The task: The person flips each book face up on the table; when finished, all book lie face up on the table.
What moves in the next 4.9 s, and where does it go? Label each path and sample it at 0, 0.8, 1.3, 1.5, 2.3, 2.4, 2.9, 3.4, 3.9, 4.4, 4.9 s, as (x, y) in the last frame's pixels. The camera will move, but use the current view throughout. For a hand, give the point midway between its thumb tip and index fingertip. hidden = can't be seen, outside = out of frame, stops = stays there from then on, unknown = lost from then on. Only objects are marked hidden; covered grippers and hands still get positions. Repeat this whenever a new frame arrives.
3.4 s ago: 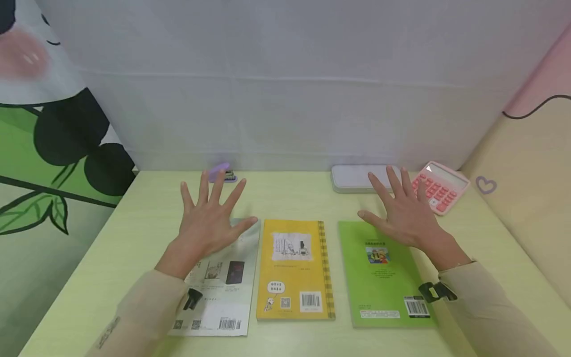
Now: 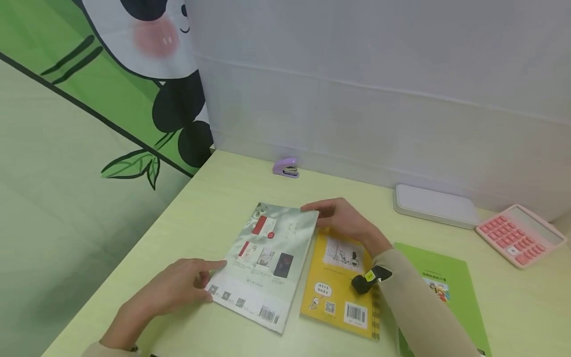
white magazine: (265, 258) (266, 260) (263, 260) (262, 258) (260, 251) (258, 250) (262, 239) (257, 227) (254, 218) (258, 215) (260, 216)
left hand: (213, 281) (213, 281) (218, 287) (219, 289) (223, 291) (222, 291) (215, 283) (202, 269) (197, 250) (188, 218) (187, 217)
right hand: (298, 217) (300, 219) (300, 214) (299, 212) (298, 207) (298, 205) (297, 199) (300, 188) (303, 181) (312, 173) (317, 176)

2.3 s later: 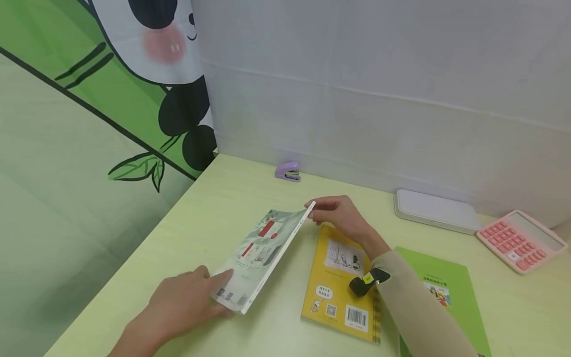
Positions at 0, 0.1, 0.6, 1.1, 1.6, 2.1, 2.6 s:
white magazine: (261, 253) (260, 252) (264, 241) (259, 229) (257, 220) (260, 217) (262, 217)
left hand: (225, 292) (224, 292) (217, 283) (205, 269) (200, 250) (192, 219) (191, 218)
right hand: (300, 210) (300, 208) (299, 202) (302, 191) (305, 184) (314, 176) (319, 179)

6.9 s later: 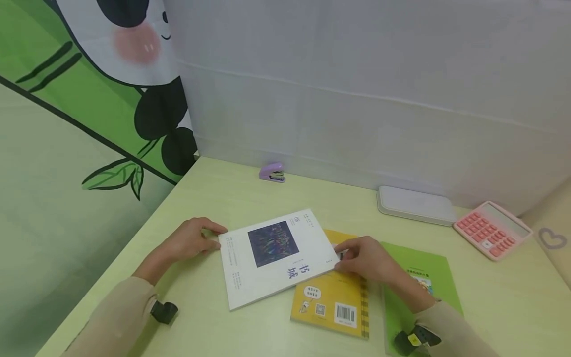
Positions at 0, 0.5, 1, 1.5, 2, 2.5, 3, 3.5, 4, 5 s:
white magazine: (277, 256) (275, 256) (266, 256) (255, 260) (251, 262) (250, 262) (250, 259) (256, 242) stops
left hand: (216, 239) (213, 242) (204, 255) (198, 272) (195, 282) (196, 283) (200, 280) (205, 264) (206, 263) (208, 258)
right hand: (326, 258) (325, 254) (316, 238) (300, 226) (292, 224) (291, 226) (287, 230) (288, 218) stops

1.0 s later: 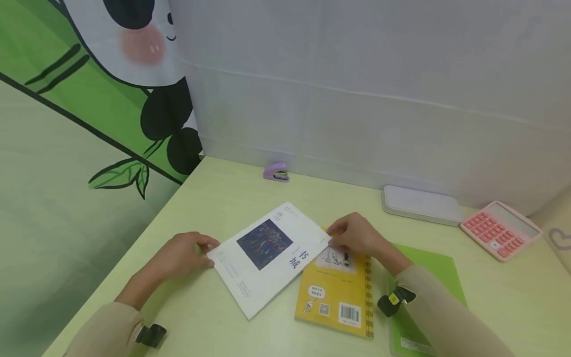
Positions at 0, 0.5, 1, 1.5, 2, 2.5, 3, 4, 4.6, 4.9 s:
white magazine: (269, 255) (259, 259) (254, 261) (254, 261) (254, 258) (260, 241) stops
left hand: (208, 254) (202, 271) (199, 280) (200, 281) (204, 278) (209, 263) (209, 262) (212, 257) stops
right hand: (320, 238) (303, 225) (296, 223) (295, 226) (291, 229) (292, 218) stops

